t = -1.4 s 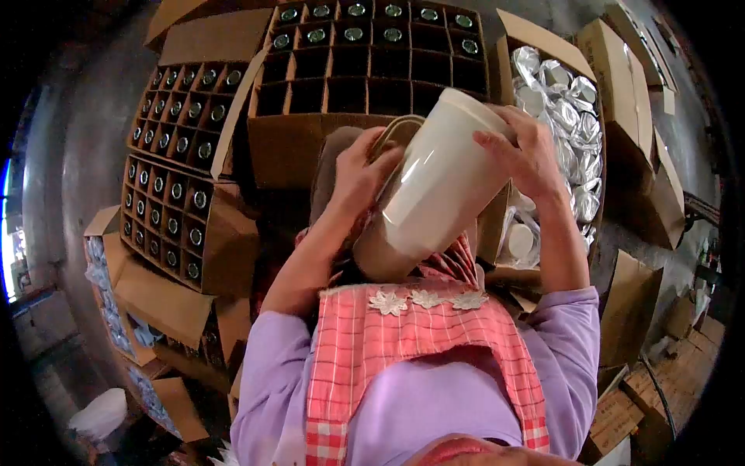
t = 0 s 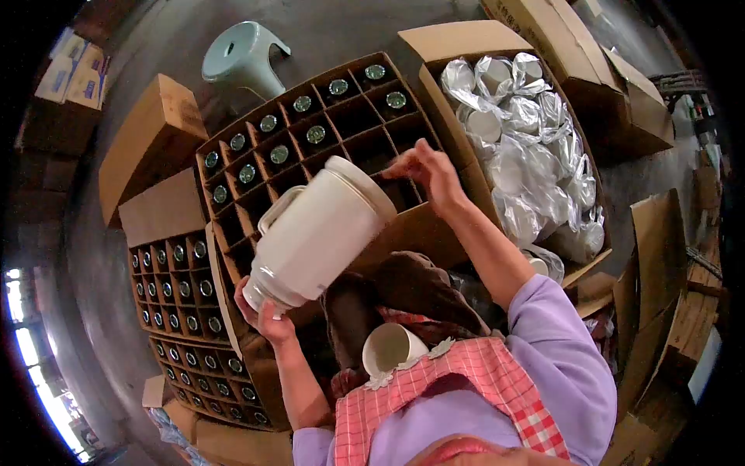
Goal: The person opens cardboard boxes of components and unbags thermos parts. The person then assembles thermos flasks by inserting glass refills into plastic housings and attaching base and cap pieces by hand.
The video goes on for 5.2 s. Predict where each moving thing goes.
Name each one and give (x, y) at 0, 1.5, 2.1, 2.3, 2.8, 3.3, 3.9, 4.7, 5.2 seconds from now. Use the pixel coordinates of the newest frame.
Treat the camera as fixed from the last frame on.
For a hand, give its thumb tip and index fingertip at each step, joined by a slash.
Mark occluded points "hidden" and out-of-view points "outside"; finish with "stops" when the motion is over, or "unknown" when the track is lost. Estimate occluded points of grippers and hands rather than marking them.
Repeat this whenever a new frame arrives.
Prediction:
white thermos housing with handle: (314, 239) (277, 235) (323, 359) (340, 366) (334, 361) (415, 339) (432, 348) (367, 325) (290, 316)
silver glass refill: (396, 101) (445, 188) (424, 372) (417, 358) (398, 347) (354, 345) (393, 358) (318, 306) (294, 287)
left hand: (267, 300)/(250, 278) (216, 288)/(223, 267) (253, 367)/(266, 323) (272, 374)/(285, 338) (269, 353)/(282, 334) (367, 437)/(278, 402) (397, 446)/(298, 422) (287, 356)/(286, 326) (268, 348)/(272, 323)
right hand: (403, 160)/(382, 168) (488, 121)/(437, 84) (381, 328)/(385, 320) (404, 327)/(407, 322) (417, 383)/(398, 365) (476, 277)/(455, 258) (460, 288)/(437, 257) (402, 285)/(397, 285) (398, 213)/(391, 198)

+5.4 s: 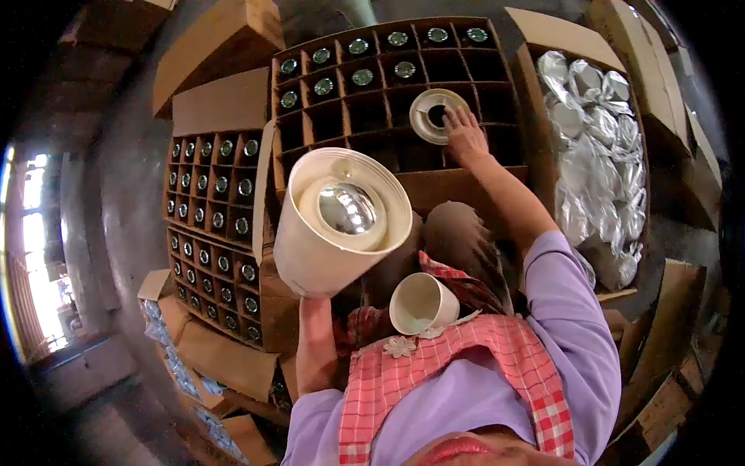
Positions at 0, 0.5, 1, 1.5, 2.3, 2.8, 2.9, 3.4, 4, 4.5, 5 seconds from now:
white thermos housing with handle: (335, 227) (346, 213) (373, 240) (378, 246) (393, 262) (415, 241) (414, 242) (417, 253) (432, 237) (427, 230) (425, 229)
round white thermos base: (438, 115) (434, 131) (450, 215) (460, 223) (487, 244) (507, 215) (503, 214) (504, 238) (533, 200) (510, 146) (496, 142)
silver glass refill: (347, 209) (368, 182) hidden hidden hidden hidden hidden hidden hidden hidden hidden
left hand: (297, 249)/(309, 225) (299, 238)/(314, 214) (325, 249)/(340, 224) (333, 255)/(350, 232) (332, 269)/(358, 239) (358, 255)/(375, 227) (363, 258)/(378, 229) (368, 255)/(386, 228) (351, 244)/(368, 209) (367, 257)/(346, 234) (342, 258)/(331, 241)
right hand: (453, 136)/(447, 120) (462, 190)/(453, 140) (476, 313)/(479, 236) (474, 321)/(482, 248) (497, 333)/(507, 264) (529, 300)/(533, 234) (529, 289)/(524, 226) (545, 337)/(539, 253) (594, 253)/(553, 190) (535, 152)/(515, 164) (508, 156)/(500, 158)

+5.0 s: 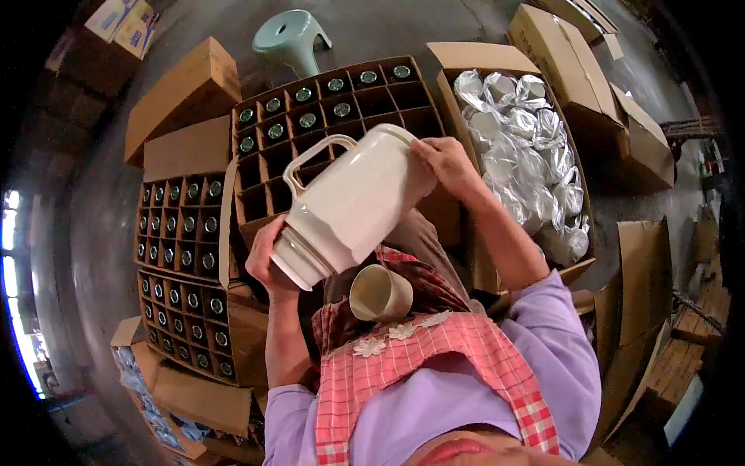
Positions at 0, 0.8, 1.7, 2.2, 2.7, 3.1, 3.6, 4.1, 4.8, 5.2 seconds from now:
white thermos housing with handle: (355, 204) (349, 211) (380, 214) (381, 214) (421, 240) (395, 229) (326, 256) (329, 240) (325, 261) (350, 267)
white thermos cup cap: (381, 294) (381, 294) (381, 294) (381, 294) (383, 303) (386, 312) (397, 300) (388, 329) (380, 324) hidden
round white thermos base: (404, 137) (420, 175) (462, 171) (466, 165) (467, 190) (406, 166) (275, 225) (300, 161) (298, 203) (327, 209)
clear plastic bag: hidden hidden hidden hidden hidden hidden hidden hidden (445, 239) (418, 182)
left hand: (294, 229)/(284, 218) (291, 236)/(300, 215) (302, 233)/(300, 216) (309, 234)/(302, 216) (360, 277)/(371, 266) (323, 316)/(336, 286) (291, 284)/(285, 268) (308, 262)/(313, 248) (302, 216)/(298, 211) (384, 180)/(387, 159)
right hand: (412, 142)/(410, 149) (429, 185)/(416, 173) (439, 176)/(437, 176) (450, 170)/(444, 167) (426, 207)/(422, 209) (399, 162)/(407, 155) (412, 276)/(410, 259) (402, 301)/(393, 296) (445, 222)/(442, 223) (426, 163)/(415, 151)

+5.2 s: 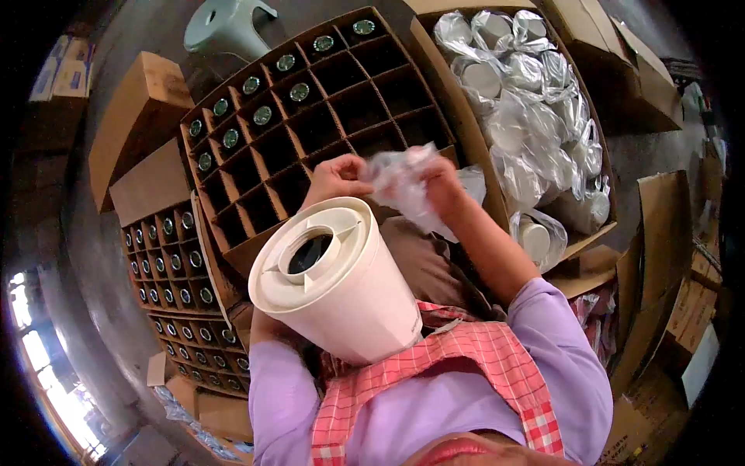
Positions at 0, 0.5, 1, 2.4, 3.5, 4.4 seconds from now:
white thermos housing with handle: (349, 297) (349, 297) (349, 297) (560, 211) (567, 224) hidden
clear plastic bag: (413, 186) (366, 181) (323, 270) (570, 225) (566, 226) hidden
white thermos housing with handle: (584, 210) (584, 210) (584, 210) (584, 210) (584, 210) (650, 252)
clear plastic bag: (588, 206) (588, 206) (588, 206) hidden (599, 198) (675, 265)
left hand: (370, 195)/(369, 159) (295, 191)/(293, 183) (253, 330)/(250, 326) (448, 379)/(444, 374) (414, 283)/(416, 280) (506, 179)/(513, 185)
right hand: (421, 172)/(403, 157) (422, 165)/(418, 159) (412, 303)/(438, 302) (617, 215)/(615, 209) (596, 225)/(594, 224) (679, 306)/(677, 293)

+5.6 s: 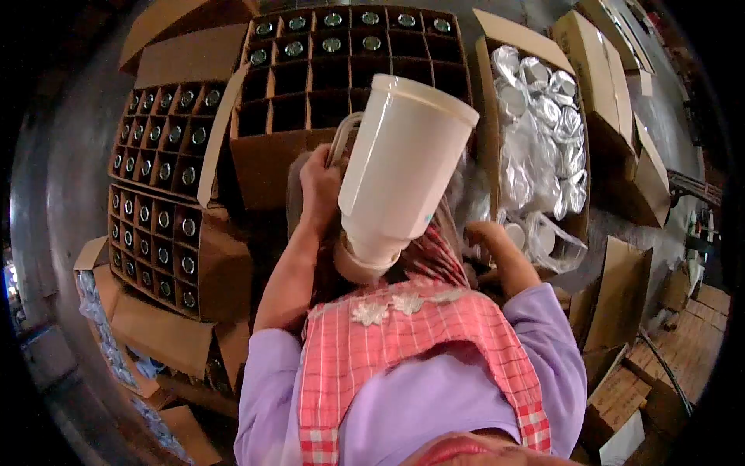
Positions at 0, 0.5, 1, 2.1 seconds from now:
white thermos housing with handle: (398, 175) (443, 190) (404, 133) (310, 107)
white thermos cup cap: (361, 261) (358, 268) (370, 248) (370, 248)
round white thermos base: (426, 97) (489, 120) (477, 84) (388, 61)
left hand: (343, 156)/(342, 149) (390, 230)/(372, 161) (333, 168)/(319, 142) (258, 118)/(253, 118)
right hand: (473, 209)/(472, 199) (495, 121)/(489, 105) (487, 98)/(486, 87) (387, 76)/(392, 68)

